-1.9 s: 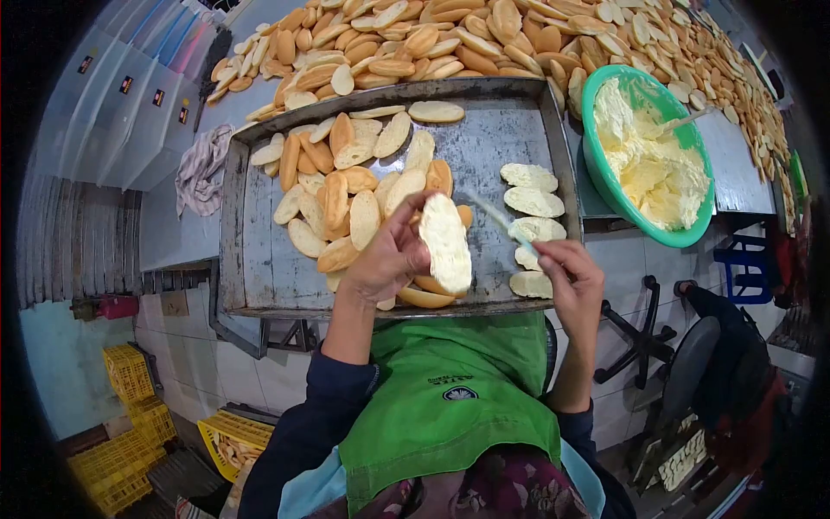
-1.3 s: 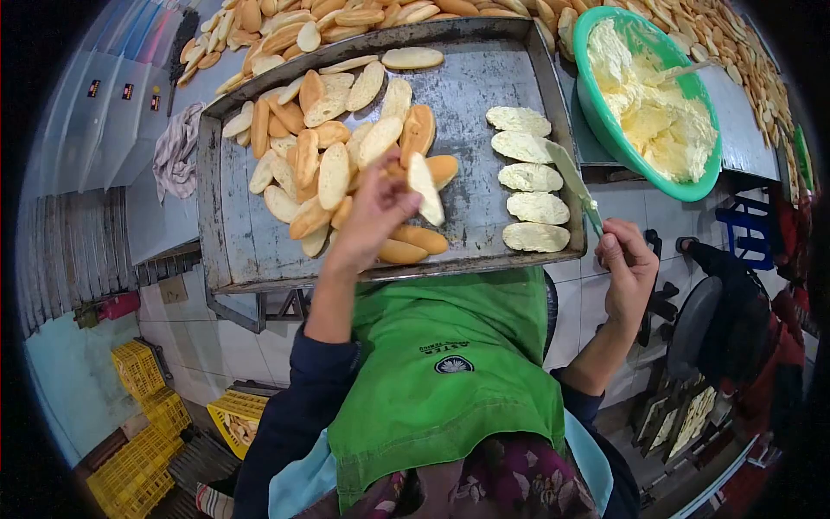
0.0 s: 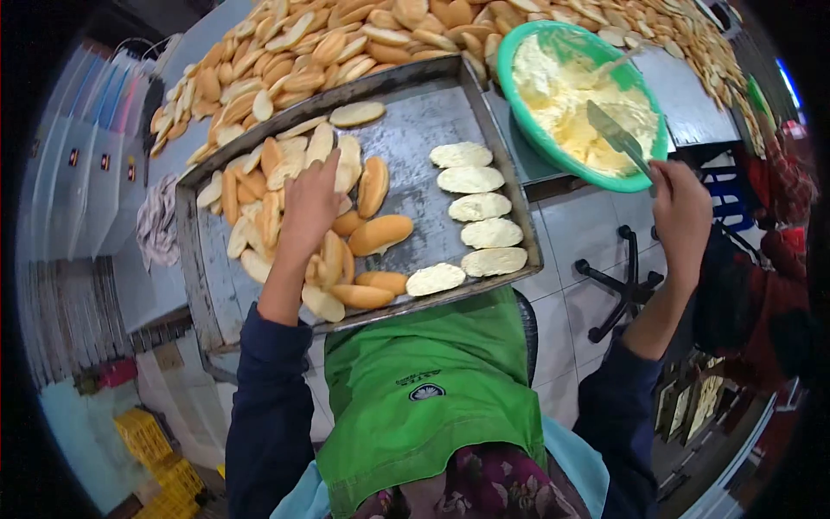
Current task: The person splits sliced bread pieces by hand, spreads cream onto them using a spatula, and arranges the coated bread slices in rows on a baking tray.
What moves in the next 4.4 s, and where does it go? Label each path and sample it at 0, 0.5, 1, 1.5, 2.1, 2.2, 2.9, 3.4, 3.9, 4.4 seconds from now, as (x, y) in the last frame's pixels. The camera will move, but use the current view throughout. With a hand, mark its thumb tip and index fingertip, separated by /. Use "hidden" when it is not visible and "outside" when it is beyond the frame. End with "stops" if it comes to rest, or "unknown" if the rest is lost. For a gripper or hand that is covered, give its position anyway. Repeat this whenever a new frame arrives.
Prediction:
light blue spatula: (620, 138) (580, 136) (543, 149) (415, 211) (414, 205) (426, 187) (560, 164) (556, 165) (560, 132) (585, 107)
oval bread slice: (319, 147) (317, 213) (332, 211) (302, 223) (360, 248) (375, 255) (398, 232) (428, 246) (441, 253) (441, 253)
oval bread slice: (372, 187) (372, 187) (372, 187) (372, 187) (372, 187) (372, 187) (372, 187) (372, 187) (377, 165) (393, 173)
left hand: (340, 189)/(335, 158) (304, 211)/(316, 188) (326, 229)/(344, 180) (314, 236)/(319, 183) (364, 260)/(365, 194) (375, 274)/(383, 204) (394, 234)/(395, 219) (412, 230)/(423, 223) (377, 181)/(380, 168) (384, 194)/(398, 164)
right hand: (658, 169)/(658, 163) (608, 133)/(608, 132) (599, 181)/(591, 174) (468, 234)/(463, 218) (455, 229)/(455, 213) (469, 220)/(470, 203) (570, 221)/(579, 208) (568, 222)/(578, 206) (591, 190)/(595, 174) (615, 116)/(617, 115)

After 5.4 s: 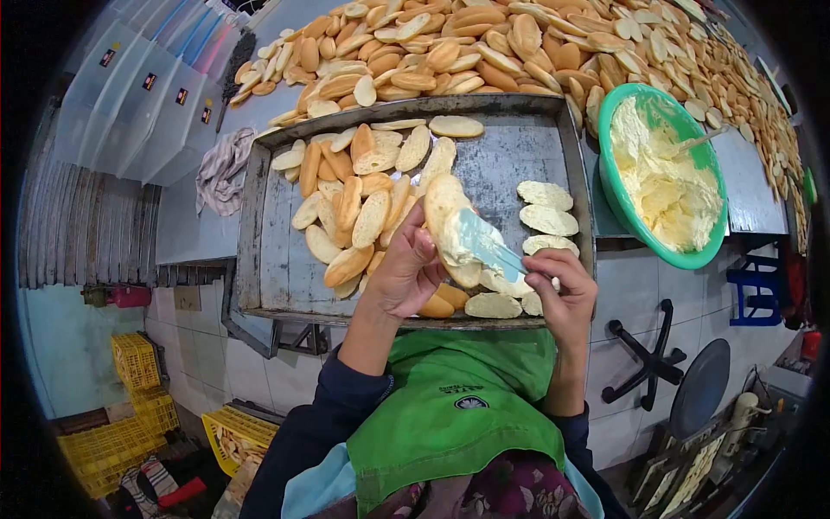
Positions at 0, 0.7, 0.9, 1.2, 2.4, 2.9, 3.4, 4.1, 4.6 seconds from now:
light blue spatula: (490, 248) (505, 235) (517, 206) (605, 222) (625, 237) (618, 184) (639, 214) (658, 239) (627, 232)
oval bread slice: (451, 228) (480, 248) (493, 273) (485, 222) (557, 155) (591, 164) (559, 155) (540, 170) (540, 170)
left hand: (424, 233)/(445, 191) (464, 249)/(462, 203) (473, 277)/(483, 223) (459, 213)/(479, 192) (550, 144)/(550, 135) (577, 147)/(591, 133) (551, 147)/(557, 136) (488, 119)/(490, 112) (464, 134)/(472, 116)
right hand: (532, 276)/(532, 261) (539, 264)/(545, 253) (552, 250)/(558, 239) (594, 262)/(591, 250) (624, 277)/(618, 266) (611, 227)/(606, 217) (633, 256)/(624, 245) (647, 278)/(640, 265) (624, 277)/(618, 267)

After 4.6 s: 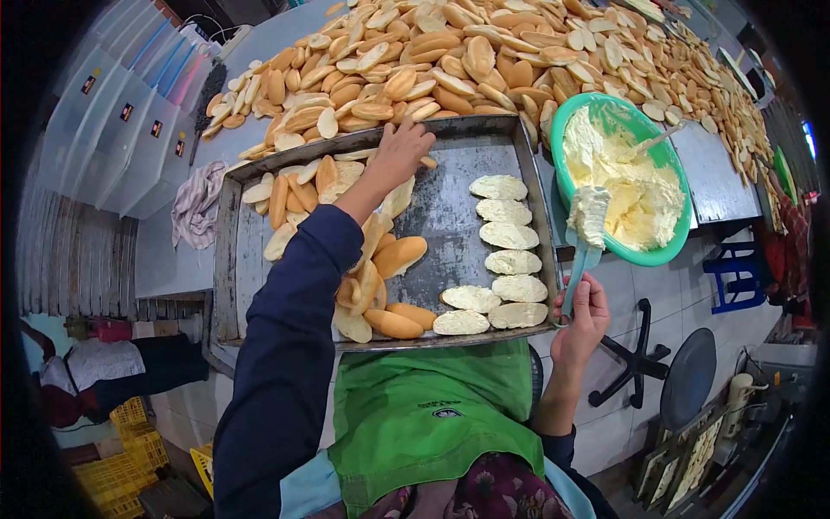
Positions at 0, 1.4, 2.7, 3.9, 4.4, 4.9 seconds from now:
light blue spatula: (584, 237) (453, 274) (590, 237) (438, 275) (447, 292) (461, 242)
oval bread slice: (418, 160) (362, 245) (492, 166) stops
oval bread slice: (399, 196) (399, 196) (399, 196) (420, 271) (384, 242) (431, 294)
left hand: (422, 159)/(428, 141) (352, 250)/(353, 217) (479, 167)/(470, 146) (402, 277)/(416, 243) (373, 267)/(375, 203) (411, 298)/(430, 240)
right hand: (584, 282)/(578, 272) (488, 293)/(486, 280) (580, 290)/(589, 272) (471, 298)/(468, 282) (506, 303)/(500, 288) (507, 277)/(504, 262)

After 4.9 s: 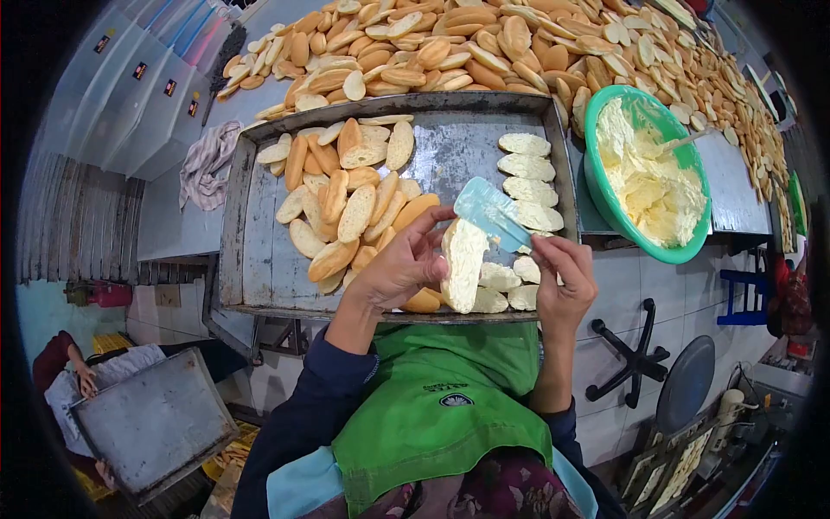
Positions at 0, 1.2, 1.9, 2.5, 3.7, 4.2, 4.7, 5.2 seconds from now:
light blue spatula: (494, 215) (486, 225) (491, 255) (562, 208) (603, 207) (621, 223) (666, 206) (655, 209)
oval bread slice: (463, 265) (428, 227) (395, 211) (458, 196) (485, 129) hidden hidden hidden
left hand: (446, 267)/(463, 209) (403, 240)/(411, 187) (386, 224)/(386, 174) (454, 197)/(451, 160) (465, 147)/(479, 113) (483, 121)/(488, 102) (413, 236)/(429, 199) (363, 226)/(366, 197)
right hand: (537, 256)/(538, 240) (522, 264)/(518, 253) (537, 278)/(538, 262) (584, 259)/(591, 246) (619, 256)/(615, 249) (637, 272)/(633, 262) (689, 225)/(694, 226) (676, 211)/(677, 220)

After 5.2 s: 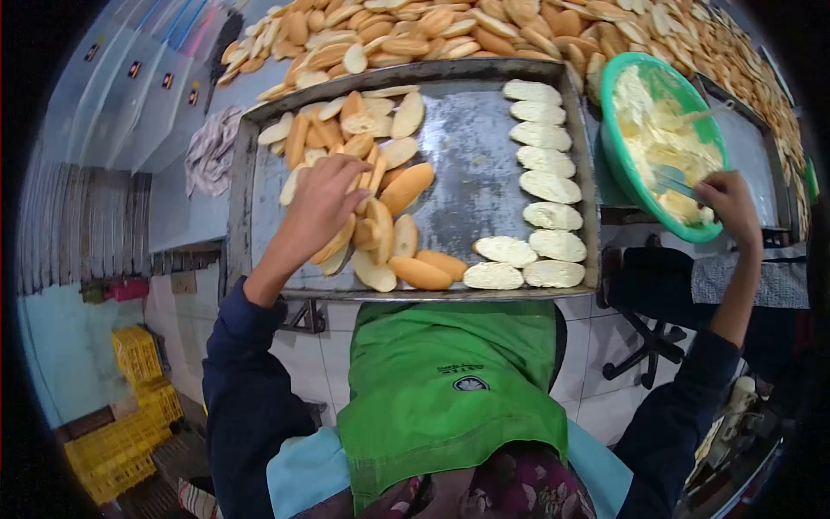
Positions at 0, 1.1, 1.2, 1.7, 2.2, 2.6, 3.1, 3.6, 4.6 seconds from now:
light blue spatula: (677, 183) (484, 215) (459, 221) (457, 239) (471, 218) (563, 184) (610, 201) (615, 204) (476, 239)
oval bread slice: (420, 272) (391, 215) (398, 216) (382, 202) (449, 260) (469, 224) (490, 214) (507, 223) (507, 223)
oval bread slice: (444, 263) (444, 263) (444, 263) hidden hidden hidden hidden (448, 228) (417, 226)
left hand: (367, 201)/(369, 171) (359, 222)/(380, 179) (356, 227)/(383, 185) (358, 221)/(378, 176) (425, 262)/(435, 204) (468, 240)/(462, 179) (476, 222)/(475, 186) (455, 226)/(468, 194) (399, 238)/(410, 189)
right hand: (699, 187)/(700, 197) (527, 263)/(524, 250) (507, 265)/(507, 248) (511, 262)/(514, 244) (515, 244)/(519, 232) (565, 239)/(573, 225) (601, 253)/(610, 241) (604, 257)/(613, 246) (522, 267)/(520, 254)

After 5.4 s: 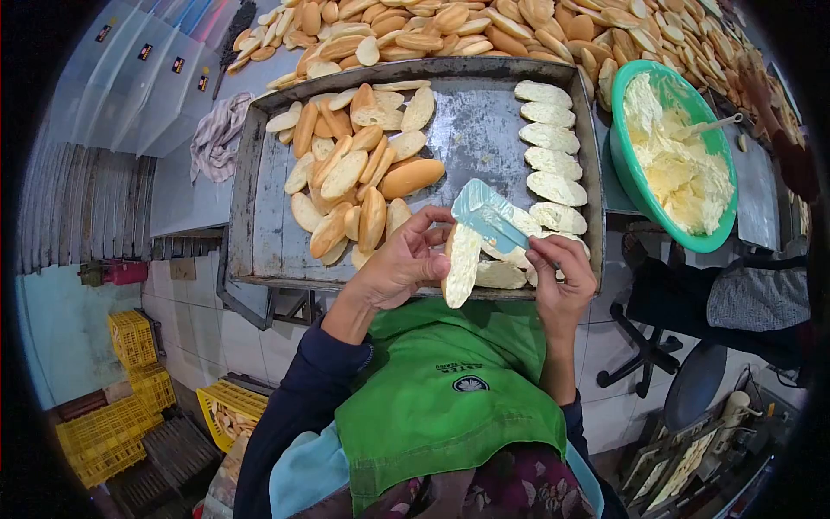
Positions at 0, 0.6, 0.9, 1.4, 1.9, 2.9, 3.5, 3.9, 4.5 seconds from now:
light blue spatula: (492, 217) (606, 206) (614, 211) (625, 213) (608, 192) hidden (669, 192) (472, 210) (499, 224)
oval bread slice: (460, 263) (491, 159) (498, 184) (510, 192) stops
oval bread slice: hidden hidden hidden hidden hidden (340, 116) (403, 195) (441, 201) (450, 194)
left hand: (444, 263)/(457, 215) (489, 166)/(484, 132) (480, 187)/(481, 162) (403, 123)/(410, 89) (203, 114)/(208, 84) (343, 112)/(328, 105) (373, 190)/(404, 157) (403, 200)/(429, 163) (426, 193)/(434, 153)
right hand: (531, 255)/(535, 241) (611, 261)/(619, 251) (617, 265)/(626, 256) (625, 269)/(634, 258) (610, 261)/(620, 247) (706, 187)/(706, 184) (703, 226)/(696, 221) (522, 255)/(523, 235) (533, 251)/(540, 238)

